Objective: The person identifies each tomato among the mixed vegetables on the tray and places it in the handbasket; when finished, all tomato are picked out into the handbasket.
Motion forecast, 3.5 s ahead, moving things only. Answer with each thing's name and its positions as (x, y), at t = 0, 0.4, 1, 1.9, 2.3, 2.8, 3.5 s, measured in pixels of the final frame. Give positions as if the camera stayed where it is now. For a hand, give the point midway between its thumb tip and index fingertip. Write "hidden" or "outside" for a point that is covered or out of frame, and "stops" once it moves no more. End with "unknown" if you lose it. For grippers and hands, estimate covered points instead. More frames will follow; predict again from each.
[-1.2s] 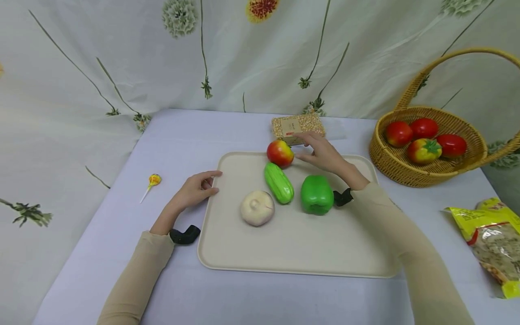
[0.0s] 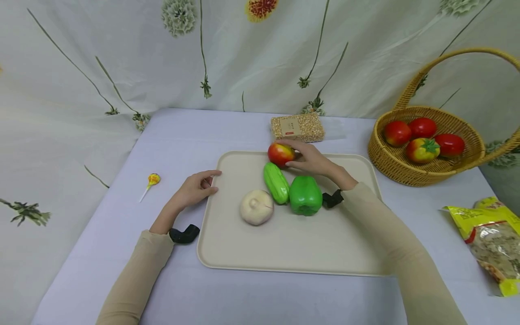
red and yellow tomato: (281, 154) (291, 152) (319, 146) (381, 136) (400, 135) (403, 142) (399, 147)
right hand: (271, 154) (281, 152) (311, 147) (373, 138) (390, 135) (391, 141) (390, 146)

